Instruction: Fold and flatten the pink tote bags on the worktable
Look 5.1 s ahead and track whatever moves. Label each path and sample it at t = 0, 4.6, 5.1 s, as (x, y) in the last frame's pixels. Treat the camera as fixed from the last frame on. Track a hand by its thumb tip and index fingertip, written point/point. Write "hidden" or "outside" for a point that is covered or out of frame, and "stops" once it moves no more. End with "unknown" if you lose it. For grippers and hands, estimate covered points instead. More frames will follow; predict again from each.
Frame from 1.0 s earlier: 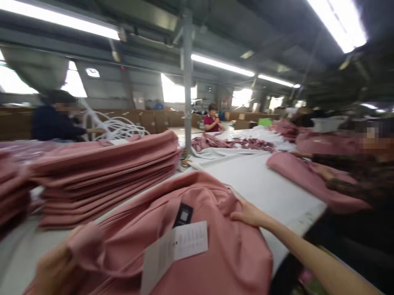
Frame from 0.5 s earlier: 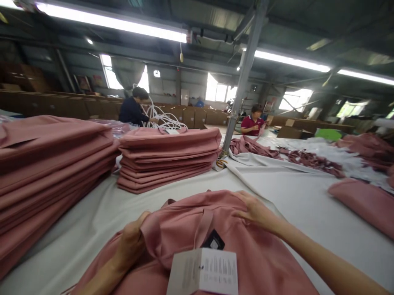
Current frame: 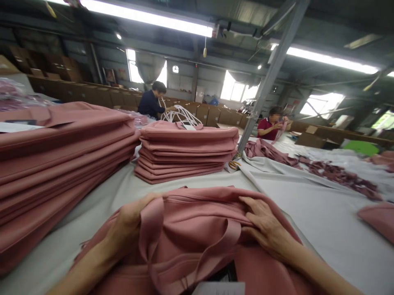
pink tote bag with paper tags: (194, 246) (204, 284) (222, 271)
right hand: (243, 226)/(244, 223) outside outside

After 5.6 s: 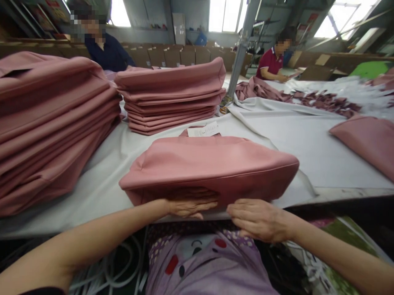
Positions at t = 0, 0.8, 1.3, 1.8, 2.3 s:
pink tote bag with paper tags: (209, 172) (203, 166) (204, 165) (219, 166) (203, 166)
left hand: (203, 219)/(217, 204) (196, 197)/(210, 195) (189, 182)/(195, 180) (145, 185)/(158, 178) (187, 194)/(184, 181)
right hand: (240, 224)/(231, 217) (257, 176)/(254, 164) (273, 187)/(260, 183) (273, 186)/(259, 178) (269, 190)/(254, 180)

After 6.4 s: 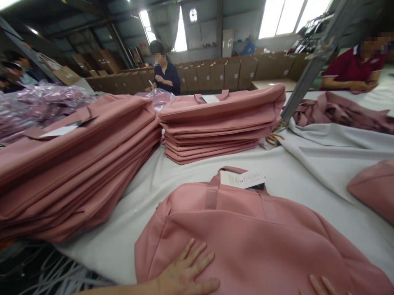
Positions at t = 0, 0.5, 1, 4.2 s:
pink tote bag with paper tags: (246, 246) (240, 230) (235, 215) (235, 228)

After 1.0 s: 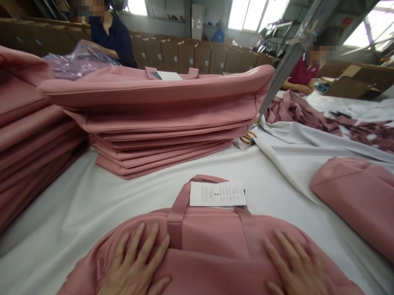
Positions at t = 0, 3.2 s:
pink tote bag with paper tags: (209, 258) (210, 280)
left hand: (167, 274)/(170, 239) (146, 221)/(139, 222)
right hand: (273, 279)/(268, 248) (287, 228)/(288, 221)

